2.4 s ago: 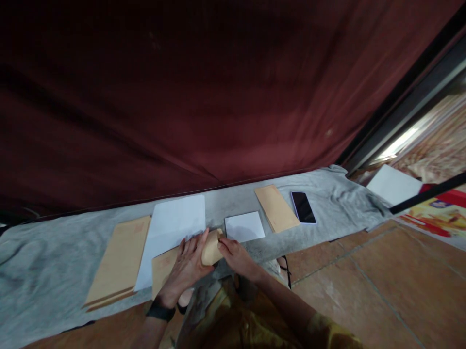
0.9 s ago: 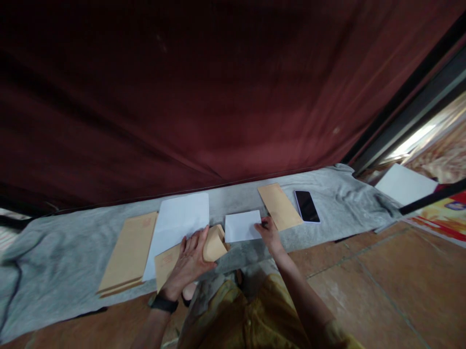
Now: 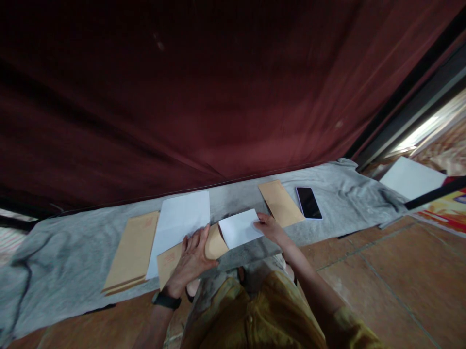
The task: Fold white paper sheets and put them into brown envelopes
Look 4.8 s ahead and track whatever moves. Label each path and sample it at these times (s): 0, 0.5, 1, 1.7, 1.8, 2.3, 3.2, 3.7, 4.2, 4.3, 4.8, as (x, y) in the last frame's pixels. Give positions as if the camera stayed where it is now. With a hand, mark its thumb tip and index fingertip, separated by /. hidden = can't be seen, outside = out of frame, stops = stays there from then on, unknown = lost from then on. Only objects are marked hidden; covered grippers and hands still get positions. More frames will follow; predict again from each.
folded white paper: (240, 228) (241, 230) (241, 231) (234, 233) (235, 233) (231, 238) hidden hidden hidden hidden hidden
left hand: (213, 260)/(207, 226) (213, 261)/(208, 226) (213, 262)/(208, 226) (213, 262)/(209, 226) (214, 263)/(210, 226) (215, 266)/(213, 227) (215, 266)/(214, 227) (216, 265)/(215, 228) (216, 267)/(215, 229) (216, 267)/(217, 233) (220, 265)/(221, 242)
right hand: (254, 226)/(250, 225) (254, 229)/(251, 226) (250, 225)/(248, 224) (244, 226)/(244, 228) (244, 226)/(245, 229) (231, 234)/(227, 235) (229, 242)/(227, 243) (228, 241)/(229, 241) (231, 241)/(234, 232) (231, 241)/(232, 236) (230, 240)/(228, 242)

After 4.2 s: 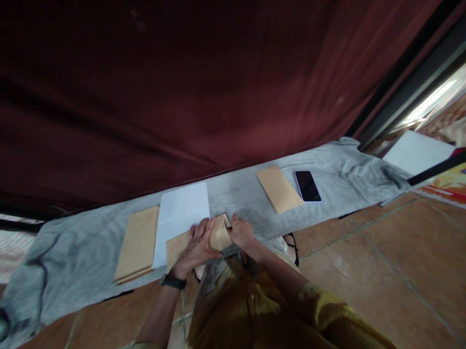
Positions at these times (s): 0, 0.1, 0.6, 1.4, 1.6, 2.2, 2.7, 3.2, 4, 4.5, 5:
brown envelope: (198, 242) (199, 243) (199, 245) (222, 198) (244, 198) (236, 203) stops
left hand: (219, 254)/(214, 219) (218, 253)/(217, 222) (221, 252)/(220, 231) (219, 250)/(209, 229) (232, 238)/(224, 221) (234, 230)/(229, 222) (233, 230)/(229, 227) (232, 231)/(229, 226) (229, 224)/(229, 228) (231, 225)/(230, 230) (234, 239)/(233, 229)
right hand: (231, 229)/(234, 220) (231, 229)/(232, 224) (230, 229)/(228, 230) (243, 217)/(244, 216) (244, 220)/(248, 222) (242, 232)/(240, 234) (249, 227)/(244, 221) (245, 227)/(237, 222) (246, 227)/(240, 223) (251, 233)/(245, 223) (250, 233)/(245, 225)

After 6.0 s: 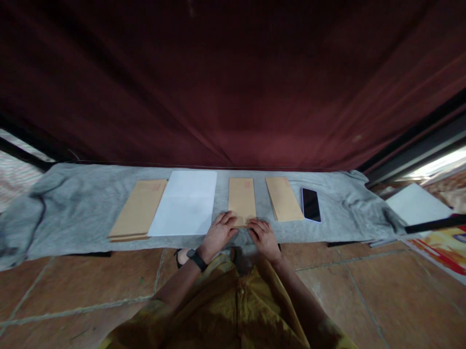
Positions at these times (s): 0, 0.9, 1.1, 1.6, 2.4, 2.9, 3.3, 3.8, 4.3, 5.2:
left hand: (235, 230)/(239, 221) (232, 224)/(236, 219) (231, 224)/(236, 217) (246, 242)/(247, 227) (240, 242)/(245, 226) (233, 242)/(234, 227) (231, 243)/(235, 228) (236, 242)/(235, 226) (233, 242)/(242, 225) (230, 222)/(226, 211)
right hand: (251, 231)/(246, 227) (250, 223)/(248, 222) (251, 223)/(248, 221) (250, 224)/(248, 221) (247, 235)/(243, 223) (255, 236)/(251, 223) (240, 239)/(237, 225) (251, 237)/(248, 223) (242, 239)/(240, 225) (247, 238)/(247, 224)

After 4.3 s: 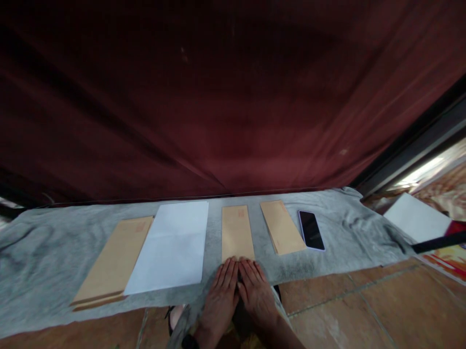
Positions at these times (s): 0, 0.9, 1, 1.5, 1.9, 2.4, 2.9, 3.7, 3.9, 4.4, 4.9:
left hand: (231, 288)/(239, 265) (226, 262)/(221, 248) (226, 262)/(219, 247) (247, 263)/(239, 246) (237, 263)/(237, 261) (236, 258)/(232, 254) (233, 260)/(231, 252) (244, 285)/(247, 266) (246, 286)/(250, 266) (249, 285)/(250, 267) (250, 284)/(250, 265)
right hand: (241, 284)/(237, 265) (246, 281)/(245, 263) (246, 281)/(245, 263) (250, 267)/(244, 256) (251, 260)/(251, 261) (243, 267)/(239, 271) (246, 280)/(241, 263) (254, 280)/(247, 263) (257, 280)/(250, 264) (251, 264)/(247, 251) (248, 243)/(244, 232)

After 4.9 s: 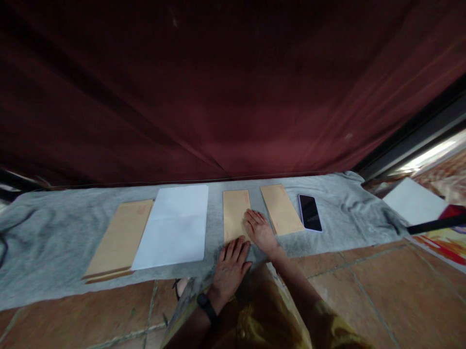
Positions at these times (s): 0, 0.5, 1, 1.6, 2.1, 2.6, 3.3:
left hand: (249, 261)/(249, 244) (249, 261)/(249, 244) (251, 263)/(248, 245) (248, 260)/(248, 242) (242, 262)/(239, 243) (238, 262)/(233, 242) (244, 265)/(242, 245)
right hand: (247, 224)/(244, 214) (244, 213)/(242, 204) (248, 241)/(244, 229) (254, 257)/(247, 242) (254, 257)/(248, 241) (257, 258)/(251, 243) (253, 258)/(248, 243)

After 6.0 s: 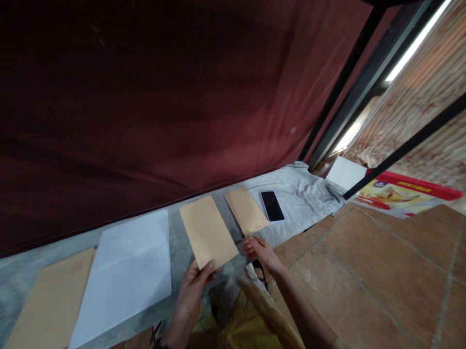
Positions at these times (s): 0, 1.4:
brown envelope: (208, 233) (246, 209)
left hand: (215, 262)/(212, 255) (248, 227)/(246, 227)

